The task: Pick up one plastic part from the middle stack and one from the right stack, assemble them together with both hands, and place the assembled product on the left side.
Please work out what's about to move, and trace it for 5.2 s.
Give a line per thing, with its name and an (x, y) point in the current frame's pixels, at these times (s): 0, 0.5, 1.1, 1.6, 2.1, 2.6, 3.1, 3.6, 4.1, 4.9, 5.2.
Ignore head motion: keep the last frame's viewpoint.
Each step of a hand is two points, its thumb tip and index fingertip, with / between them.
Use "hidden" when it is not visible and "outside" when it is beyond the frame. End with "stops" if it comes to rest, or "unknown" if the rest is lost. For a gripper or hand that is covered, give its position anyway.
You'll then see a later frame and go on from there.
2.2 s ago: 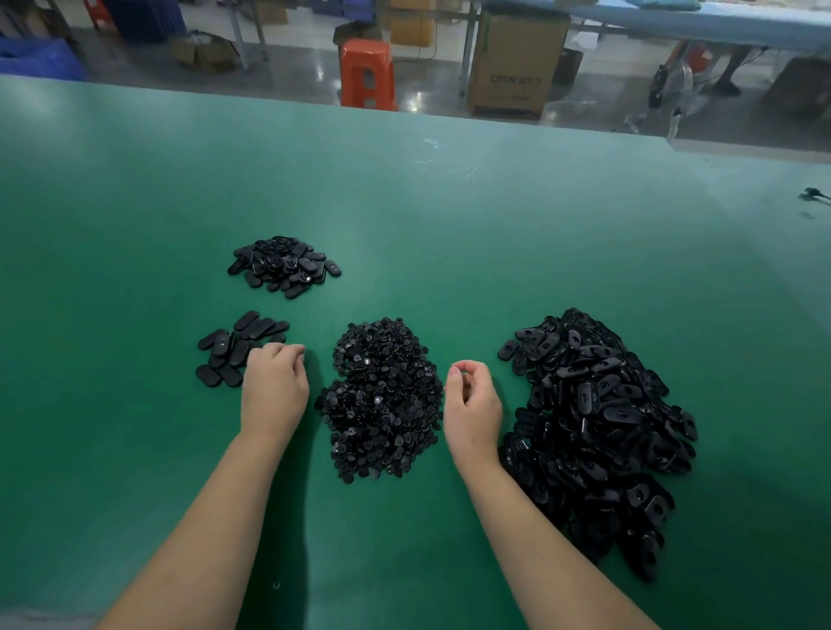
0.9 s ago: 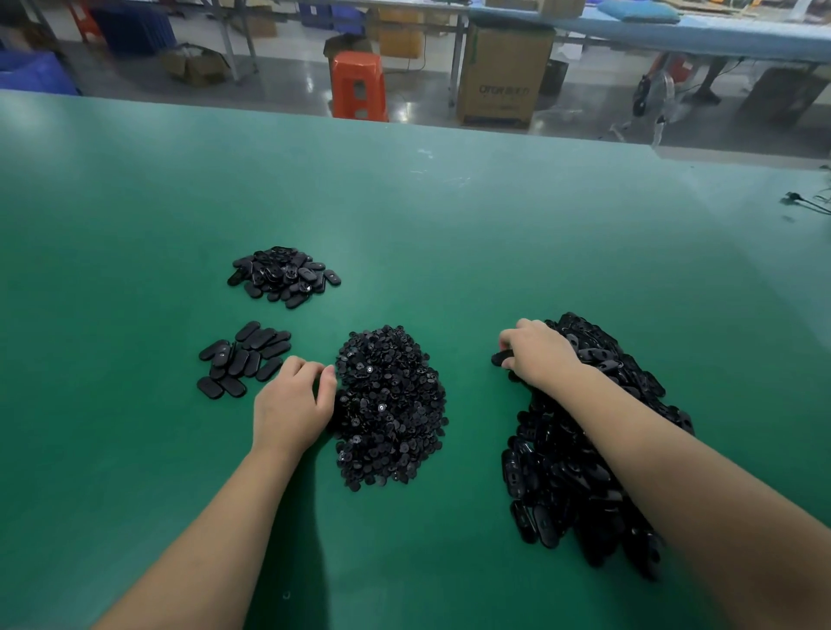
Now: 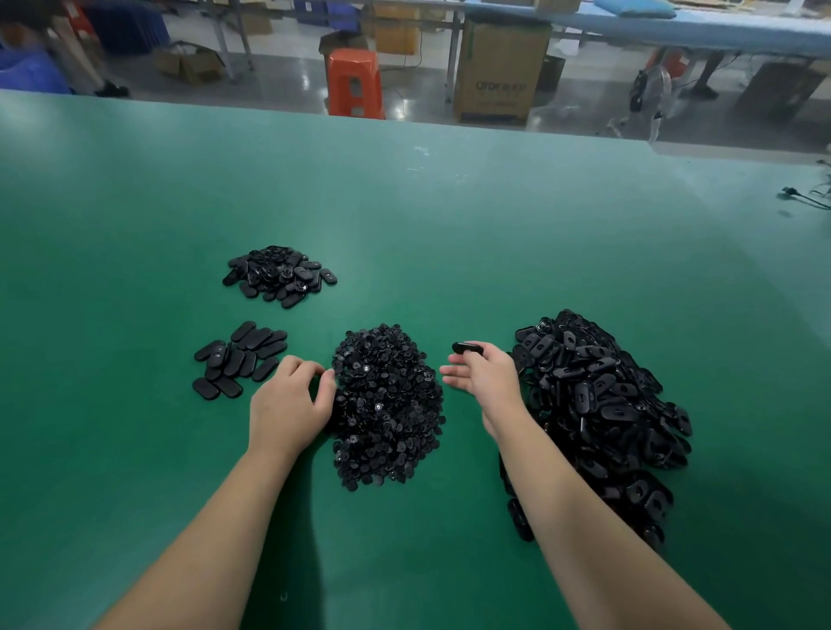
black oval plastic shell: (467, 348) (464, 356) (466, 365) (455, 368) (452, 367) (452, 370) (453, 371) (453, 370) (454, 369) (457, 365) (460, 364)
small black round button: hidden hidden hidden hidden hidden hidden (355, 372) (365, 376) (372, 376) (444, 365) (450, 363)
left hand: (328, 371)/(322, 378) (326, 372)/(322, 378) (325, 368)/(325, 373) (337, 363)/(334, 367) (337, 369)/(338, 374) (343, 371)/(347, 369) (348, 374)/(359, 369) (357, 374)/(370, 375) (371, 376)/(377, 375) (436, 363)/(443, 362) (442, 364)/(445, 364)

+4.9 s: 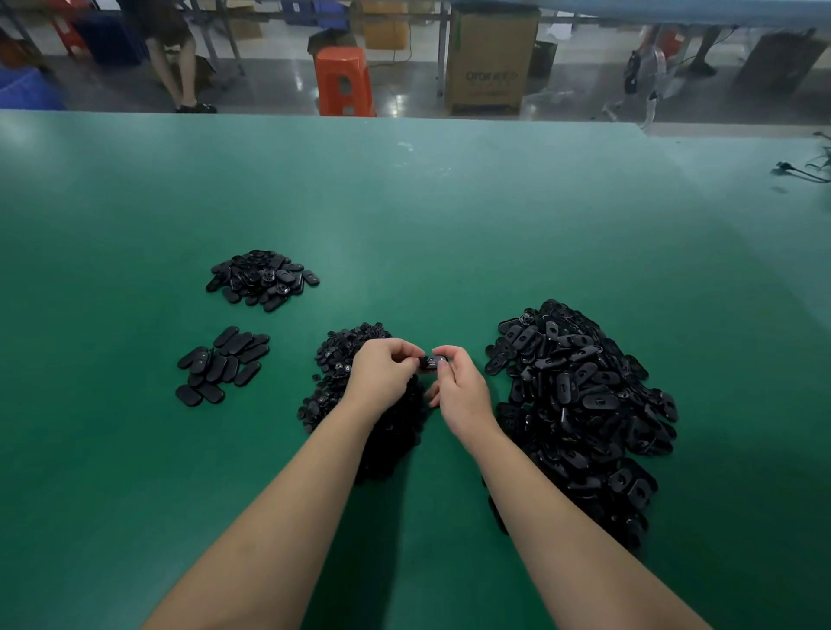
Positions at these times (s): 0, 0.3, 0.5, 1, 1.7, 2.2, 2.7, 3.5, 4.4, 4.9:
left hand: (415, 359)/(423, 358) (422, 360)/(424, 360) (421, 358)/(425, 358) (425, 356)/(430, 358) (434, 360)/(433, 353) (428, 362)/(431, 358) (427, 363)/(431, 361) (430, 366)/(432, 364) (428, 364)/(432, 363) (421, 358)/(424, 355)

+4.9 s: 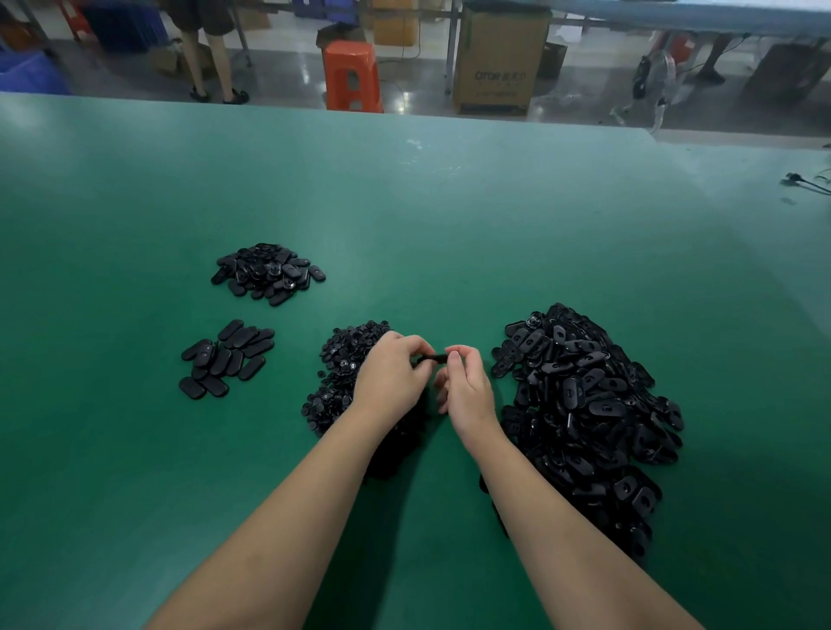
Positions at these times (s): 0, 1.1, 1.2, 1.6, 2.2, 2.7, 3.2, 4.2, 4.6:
black oval plastic shell: (438, 359) hidden hidden hidden (264, 361) stops
black oval plastic shell: hidden hidden (488, 472) (488, 472) (489, 478) (462, 401) (480, 378) (434, 346) (437, 358)
left hand: (428, 358)/(431, 356) (256, 389)/(275, 356) (257, 393)/(277, 358) (284, 379)/(289, 365) (287, 379)/(292, 367) stops
right hand: (452, 352)/(443, 354) (444, 350)/(434, 357) (446, 348)/(434, 358) (446, 395)/(451, 389) (474, 469)/(471, 414) (457, 396)/(475, 381) (479, 373)/(496, 373) (439, 352)/(433, 345) (438, 356)/(440, 342)

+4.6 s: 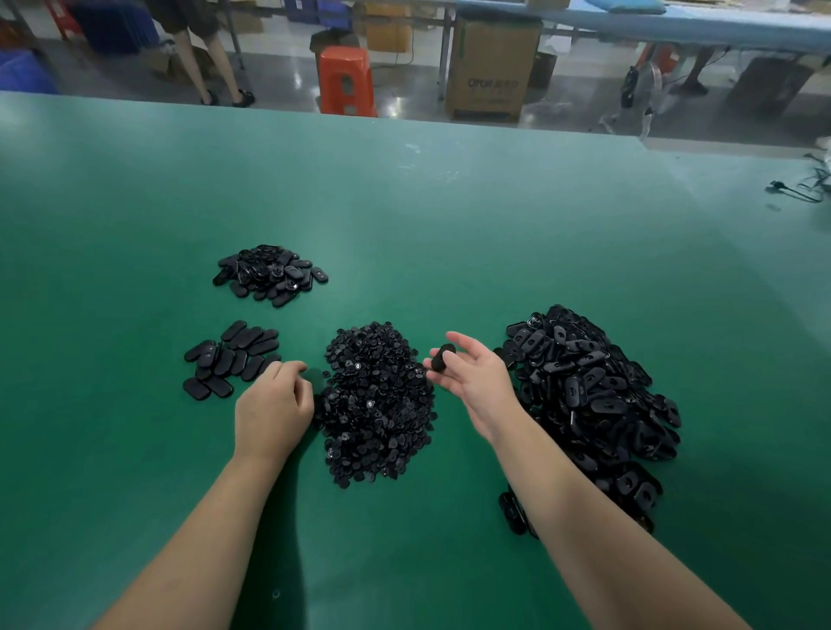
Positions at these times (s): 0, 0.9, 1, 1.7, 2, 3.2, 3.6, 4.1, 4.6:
small black round button: hidden hidden hidden hidden (320, 378) (438, 362) (440, 363) hidden hidden
left hand: (294, 384)/(299, 373) (296, 385)/(302, 374) (299, 384)/(305, 375) (312, 384)/(323, 373) (315, 381)/(319, 377) (427, 364)/(436, 361) (428, 366)/(431, 365) (429, 362)/(436, 363) (442, 360)/(438, 348)
right hand: (443, 356)/(444, 342) (447, 360)/(440, 352) (447, 357)/(448, 350) (453, 364)/(454, 362) (451, 365)/(453, 365) (454, 368)/(445, 363) stops

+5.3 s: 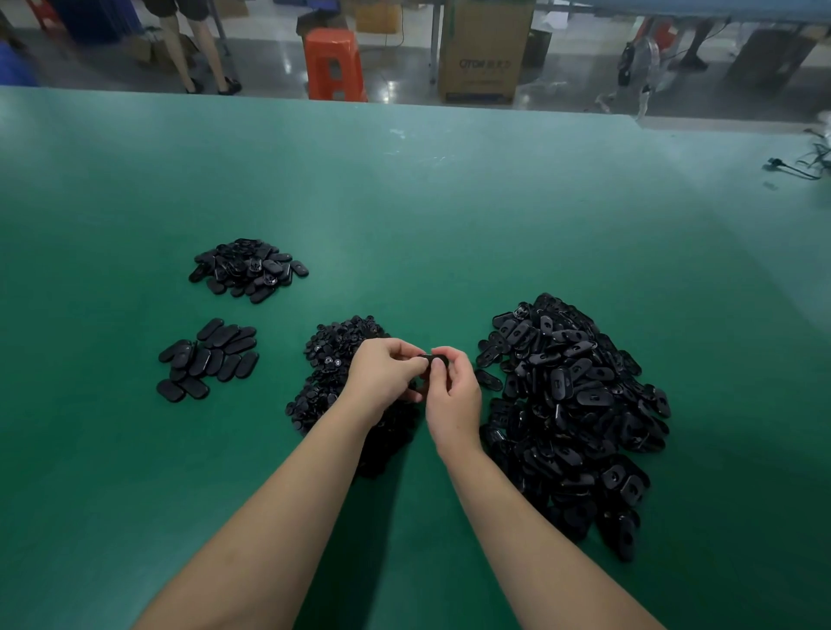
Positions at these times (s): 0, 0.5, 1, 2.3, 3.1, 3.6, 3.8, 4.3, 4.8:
black oval plastic shell: (436, 361) (437, 362) (436, 363) (270, 359) (256, 359) (246, 359) stops
black oval plastic shell: (488, 379) (488, 379) (488, 379) (488, 379) (488, 379) (465, 367) (455, 362) (431, 349) (439, 347)
left hand: (423, 363)/(424, 362) (423, 367)/(420, 369) (424, 367)/(417, 371) (260, 359)/(258, 364) (263, 384)/(267, 363) (286, 380)/(288, 367) (285, 381)/(289, 373) (292, 380)/(297, 380) (291, 378)/(297, 381)
right hand: (437, 362)/(431, 357) (438, 365)/(430, 357) (435, 364)/(427, 358) (428, 363)/(420, 362) (412, 372)/(405, 372) (470, 372)/(485, 360) (485, 377)/(488, 370) (446, 345)/(435, 338) (450, 355)/(448, 353)

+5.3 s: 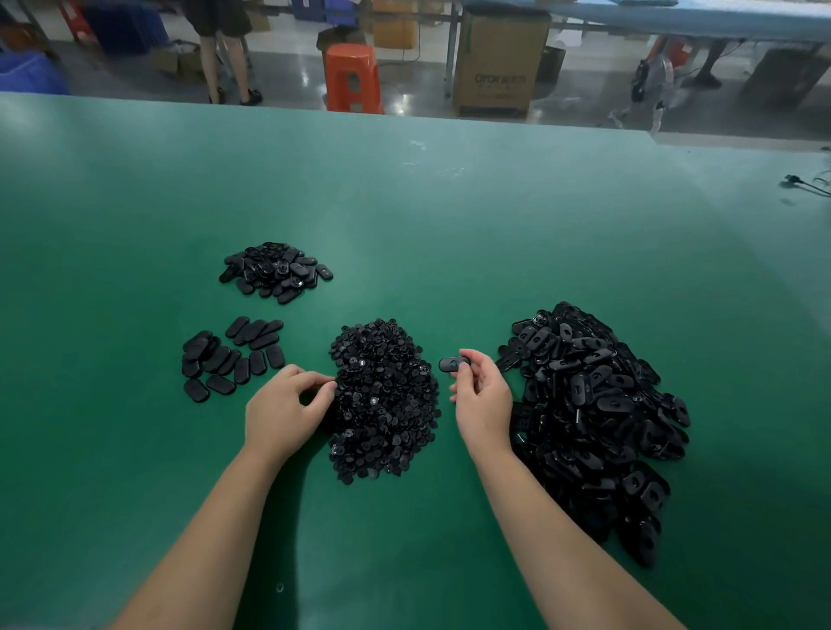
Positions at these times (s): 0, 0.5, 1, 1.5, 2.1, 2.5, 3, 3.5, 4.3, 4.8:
small black round button: hidden (340, 389) (353, 361) (418, 350) (444, 360) hidden hidden hidden hidden hidden
left hand: (330, 381)/(337, 383) (340, 385)/(336, 388) (350, 363)/(350, 369) (410, 354)/(416, 351) (435, 365)/(438, 364) (437, 358)/(440, 361) (442, 354)/(447, 355) (448, 364)/(457, 352) (447, 367)/(449, 373) (448, 372)/(448, 376)

